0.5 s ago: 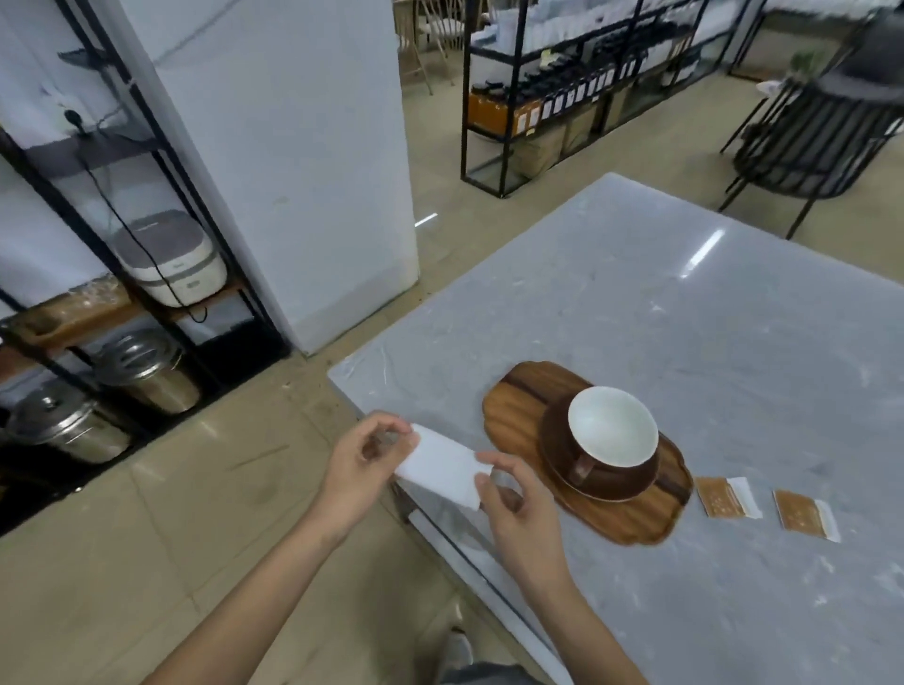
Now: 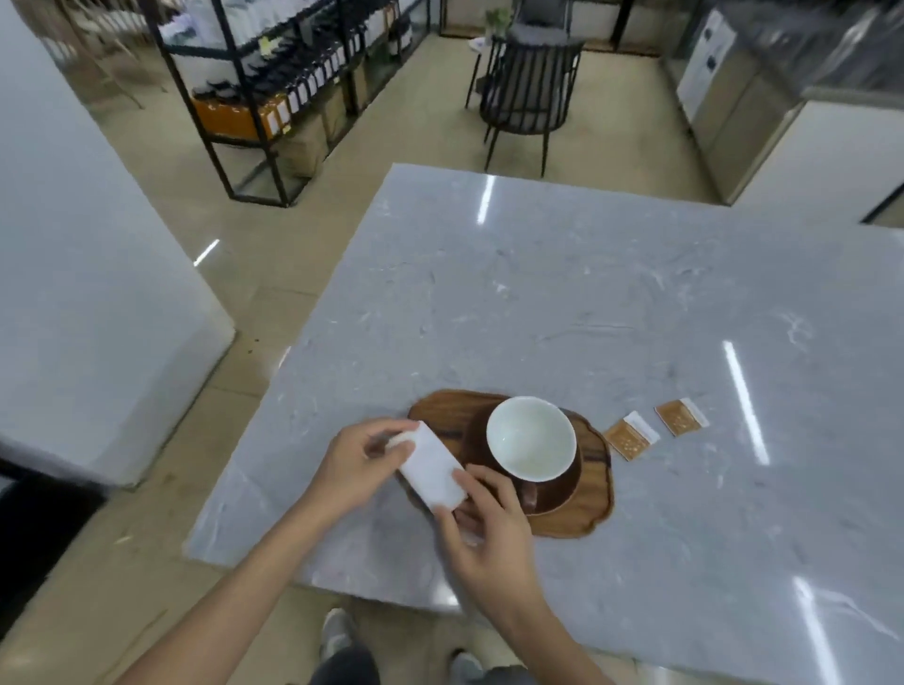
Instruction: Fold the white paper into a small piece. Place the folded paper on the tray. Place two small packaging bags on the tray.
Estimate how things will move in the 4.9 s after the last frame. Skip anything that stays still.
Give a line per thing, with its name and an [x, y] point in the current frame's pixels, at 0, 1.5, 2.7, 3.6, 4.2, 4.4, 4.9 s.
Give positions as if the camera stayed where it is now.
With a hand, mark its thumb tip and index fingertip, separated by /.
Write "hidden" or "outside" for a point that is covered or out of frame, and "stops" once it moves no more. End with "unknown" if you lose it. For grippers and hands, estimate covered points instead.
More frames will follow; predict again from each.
folded white paper: [428, 466] [453, 453] stops
small orange and white packet: [631, 436] [631, 436] [645, 364] [646, 354] [655, 380] [642, 401] [626, 457]
small orange and white packet: [682, 417] [682, 417] hidden [674, 415] [668, 389] [654, 409] [640, 464]
left hand: [408, 448]/[418, 428] [488, 380]/[510, 368] [643, 370]/[641, 368] [648, 355]/[639, 346] [647, 372]/[652, 363] [629, 398]/[642, 383] [620, 475]/[612, 451]
right hand: [442, 510]/[451, 475] [590, 439]/[575, 440] [665, 360]/[664, 356] [676, 410]/[688, 410] [690, 381]/[703, 356] [672, 397]/[683, 364] [666, 450]/[656, 437]

